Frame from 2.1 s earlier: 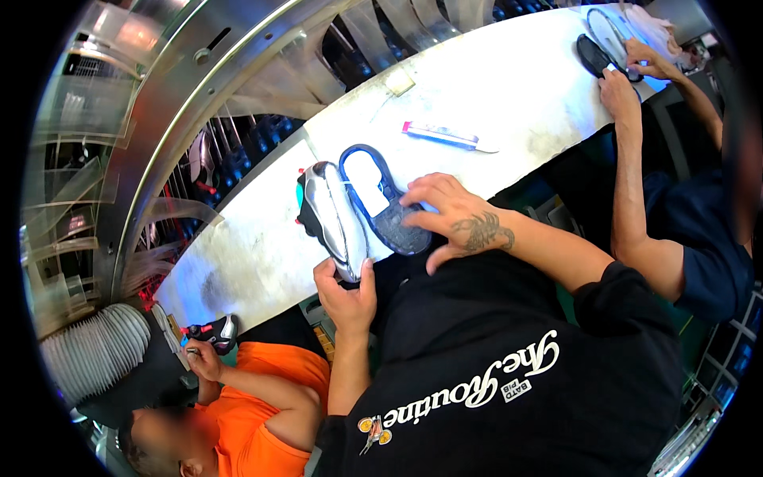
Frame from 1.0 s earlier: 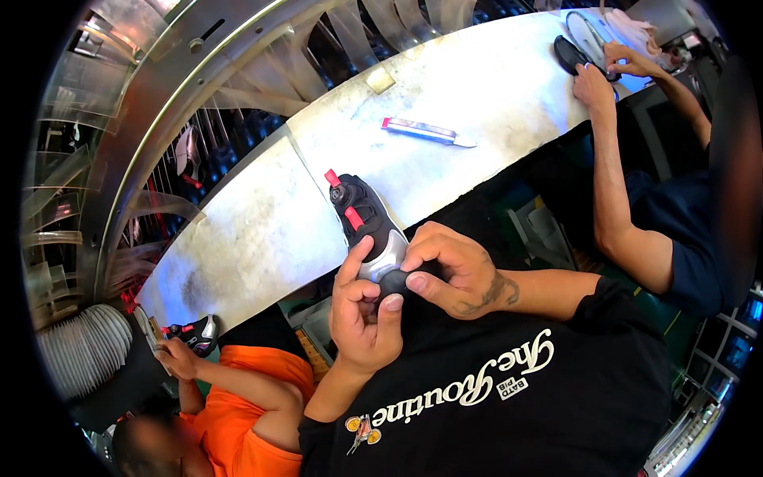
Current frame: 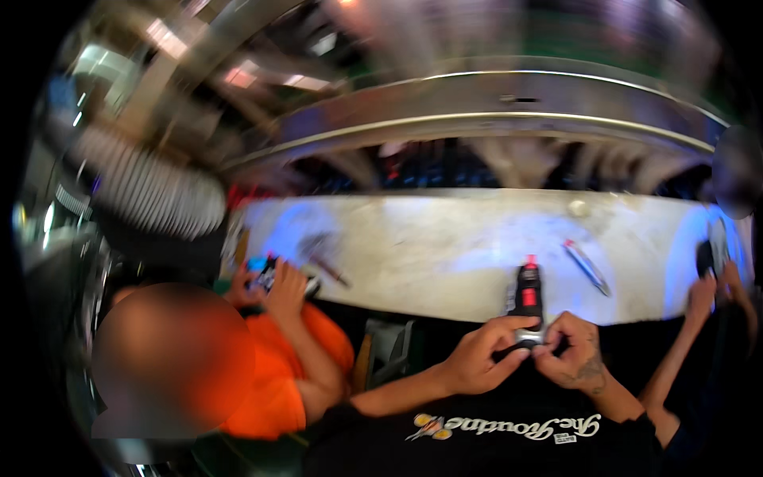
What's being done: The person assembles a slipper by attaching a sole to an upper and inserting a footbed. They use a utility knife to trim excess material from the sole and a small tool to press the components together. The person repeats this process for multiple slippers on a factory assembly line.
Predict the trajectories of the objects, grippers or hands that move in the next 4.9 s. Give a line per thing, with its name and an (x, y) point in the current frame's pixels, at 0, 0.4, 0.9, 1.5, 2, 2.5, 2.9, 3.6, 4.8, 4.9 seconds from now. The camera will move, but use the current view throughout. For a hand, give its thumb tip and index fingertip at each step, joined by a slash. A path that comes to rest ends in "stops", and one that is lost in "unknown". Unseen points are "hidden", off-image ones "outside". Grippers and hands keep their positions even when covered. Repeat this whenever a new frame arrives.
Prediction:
black and silver shoe upper on teal last: (527, 298) (518, 290) (524, 288) (522, 281) (536, 282) (526, 284) (529, 309) (530, 333) (535, 321) (535, 322)
black and blue shoe sole: (525, 351) (486, 342) (496, 338) (506, 320) (532, 326) (517, 331) (524, 347) (529, 366) (534, 359) (534, 360)
left hand: (518, 352)/(507, 342) (495, 348)/(485, 316) (505, 343)/(497, 311) (511, 323)/(492, 281) (529, 343)/(516, 298) (516, 341)/(504, 325) (525, 356)/(507, 345) (526, 370)/(509, 362) (533, 370)/(511, 355) (533, 373)/(511, 357)
right hand: (530, 352)/(554, 345) (506, 335)/(536, 324) (523, 334)/(543, 315) (520, 304)/(534, 293) (539, 324)/(541, 298) (523, 343)/(524, 295) (535, 357)/(536, 323) (544, 371)/(542, 344) (549, 373)/(553, 336) (549, 374)/(554, 337)

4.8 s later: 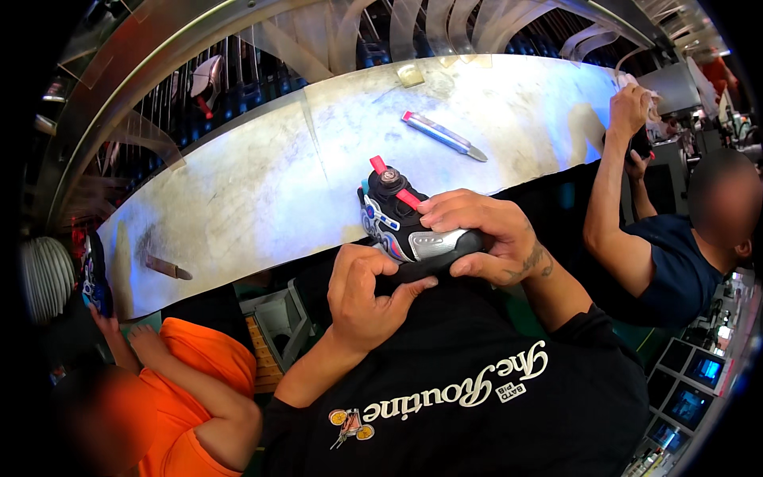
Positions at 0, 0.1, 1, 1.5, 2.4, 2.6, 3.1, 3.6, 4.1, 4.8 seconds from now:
black and silver shoe upper on teal last: (403, 217) (403, 217) (411, 213) (413, 209) (404, 210) (408, 210) (445, 209) (419, 206) (367, 229) (371, 237)
black and blue shoe sole: (423, 266) (425, 266) (428, 265) (417, 260) (407, 257) (410, 254) (448, 243) (434, 242) (392, 263) (365, 309)
left hand: (430, 279)/(390, 270) (432, 283)/(392, 274) (433, 267)/(400, 261) (426, 261)/(408, 252) (414, 258)/(394, 251) (420, 253)/(393, 224) (444, 236)/(427, 182) (426, 239)/(380, 181) (400, 269)/(383, 222) (382, 335)/(351, 260)
right hand: (452, 278)/(437, 228) (454, 278)/(438, 228) (462, 259)/(438, 238) (437, 267)/(449, 229) (438, 256)/(437, 224) (440, 261)/(438, 224) (467, 243)/(468, 187) (457, 246)/(447, 186) (408, 270)/(408, 232) (394, 316)/(401, 300)

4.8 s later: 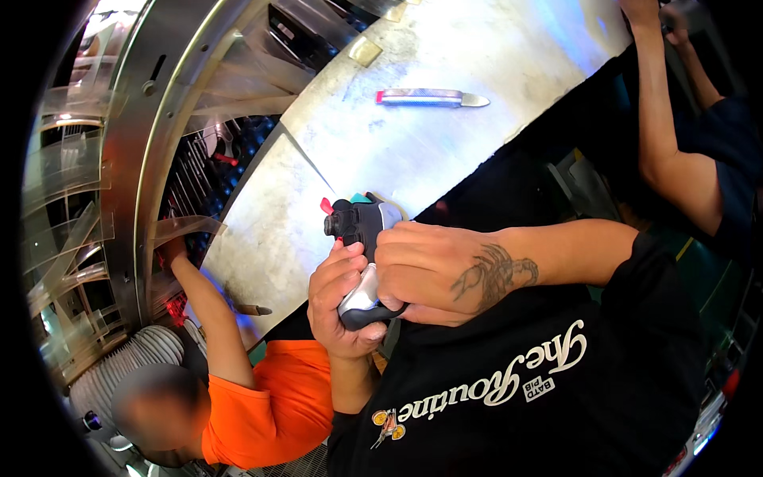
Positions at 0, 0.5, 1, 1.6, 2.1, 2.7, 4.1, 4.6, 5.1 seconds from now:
black and silver shoe upper on teal last: (360, 244) (363, 238) (351, 240) (350, 249) (340, 240) (328, 250) (310, 237) (361, 257) (332, 191)
black and blue shoe sole: (370, 315) (407, 297) (377, 323) (363, 315) (358, 304) (334, 296) (328, 261) (360, 311) (352, 262)
left hand: (386, 337)/(351, 269) (429, 304)/(383, 260) (407, 334)/(357, 290) (384, 348)/(328, 284) (367, 326)/(320, 291) (338, 313)/(288, 288) (311, 260)/(262, 255) (308, 229)/(317, 208) (356, 289)/(321, 270)
right hand: (410, 310)/(401, 300) (426, 292)/(413, 283) (402, 310)/(390, 294) (396, 305)/(381, 289) (378, 298)/(366, 273) (366, 301)/(355, 266) (343, 268)/(334, 230) (333, 231)/(340, 223) (285, 153)/(317, 159)

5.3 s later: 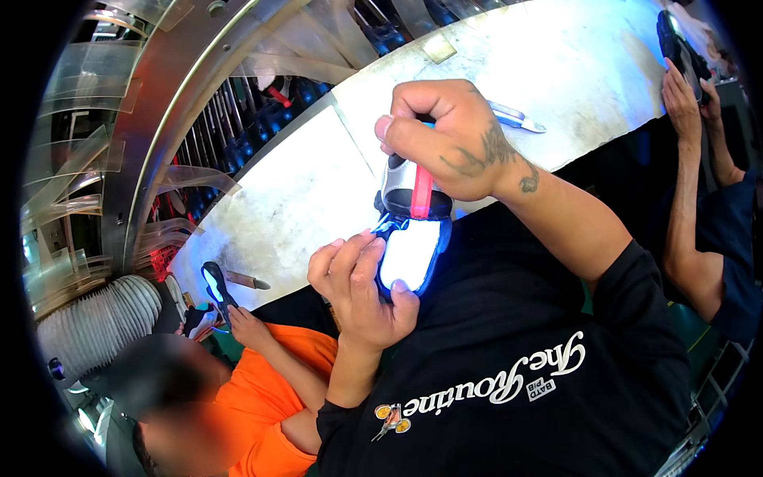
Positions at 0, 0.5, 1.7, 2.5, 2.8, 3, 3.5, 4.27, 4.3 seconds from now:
black and silver shoe upper on teal last: (411, 181) (411, 211) (414, 205) (350, 183) (351, 166) (351, 166) (350, 164) (371, 199) (370, 200)
black and blue shoe sole: (412, 253) (441, 260) (435, 246) (370, 242) (374, 225) (353, 228) (374, 222) (400, 260) (399, 261)
left hand: (396, 278)/(380, 243) (443, 282)/(429, 235) (425, 267)/(413, 246) (405, 252)/(349, 223) (398, 244)/(346, 211) (394, 227)/(353, 199) (411, 245)/(357, 197) (433, 283)/(378, 245) (433, 281)/(378, 245)
right hand: (378, 129)/(402, 144) (401, 154)/(421, 167) (380, 154)/(404, 162) (399, 216)/(366, 170) (410, 261)/(318, 208) (404, 450)/(174, 416) (434, 249)/(380, 197) (412, 264)/(411, 238) (411, 264)/(412, 237)

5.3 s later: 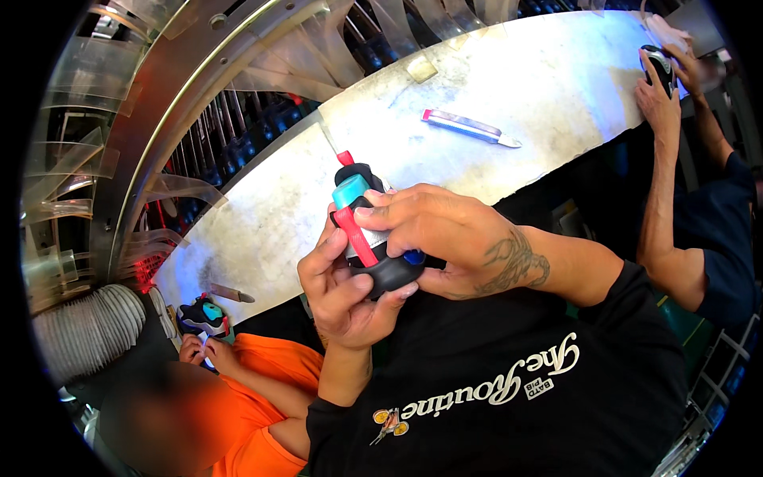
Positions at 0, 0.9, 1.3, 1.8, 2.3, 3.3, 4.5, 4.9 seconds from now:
black and silver shoe upper on teal last: (360, 218) (350, 240) (344, 244) (347, 238) (350, 245) (323, 259) (330, 252) (330, 246)
black and blue shoe sole: (389, 274) (353, 303) (363, 307) (366, 298) (380, 309) (342, 296) stops
left hand: (419, 289)/(368, 281) (394, 315)/(324, 248) (404, 328)/(345, 253) (421, 321)/(334, 247) (401, 314)/(371, 256) (354, 304)/(306, 267) (351, 304)/(326, 258) (350, 299)/(318, 252)
right hand: (411, 269)/(400, 250) (381, 295)/(365, 272) (377, 314)/(375, 275) (391, 300)/(373, 273) (398, 302)/(388, 282) (371, 281)/(351, 248) (353, 288)/(336, 206) (363, 262)/(336, 202)

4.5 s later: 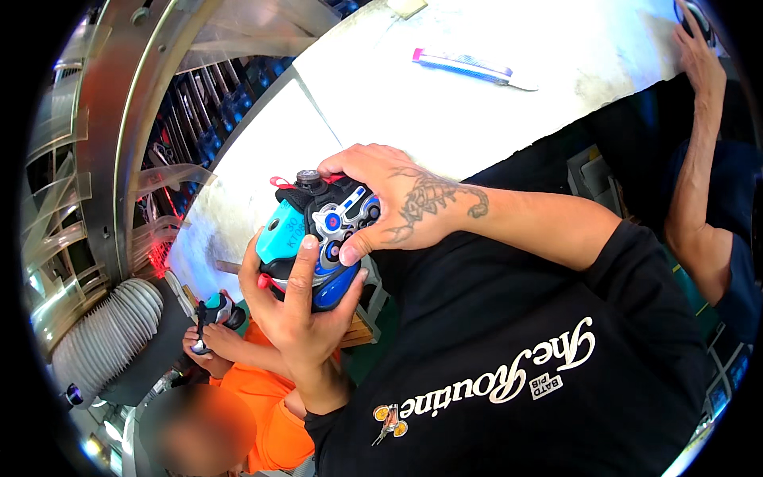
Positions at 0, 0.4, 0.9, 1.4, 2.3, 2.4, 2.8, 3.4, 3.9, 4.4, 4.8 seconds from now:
black and silver shoe upper on teal last: (320, 224) (318, 218) (387, 165) (343, 142) (341, 154) (339, 154) (335, 162) (332, 166) (339, 170) (329, 174) (305, 200)
black and blue shoe sole: (339, 277) (334, 273) (428, 217) (373, 169) (372, 183) (375, 180) (357, 193) (368, 188) (373, 195) (360, 202) (346, 231)
metal blade tool with pink end: (471, 68) (471, 68) (471, 68) (431, 56) (393, 126) (399, 130) (358, 152) (364, 109) (377, 107) (446, 95) (367, 76)
left hand: (350, 276)/(312, 236) (348, 272)/(301, 231) (410, 189)/(327, 132) (370, 189)/(302, 136) (369, 187)/(306, 144) (367, 188)/(305, 144) (366, 181)/(302, 147) (375, 175)/(296, 159) (390, 183)/(299, 165) (382, 193)/(284, 171) (377, 232)/(260, 202)
right hand: (348, 262)/(323, 171) (357, 233)/(323, 166) (413, 120)/(395, 97) (385, 79)/(397, 65) (381, 92)/(395, 107) (411, 75)/(420, 93) (359, 194)/(331, 119) (304, 77)/(329, 119) (321, 63)/(357, 94) (449, 20)/(457, 62) (365, 143)/(360, 99)

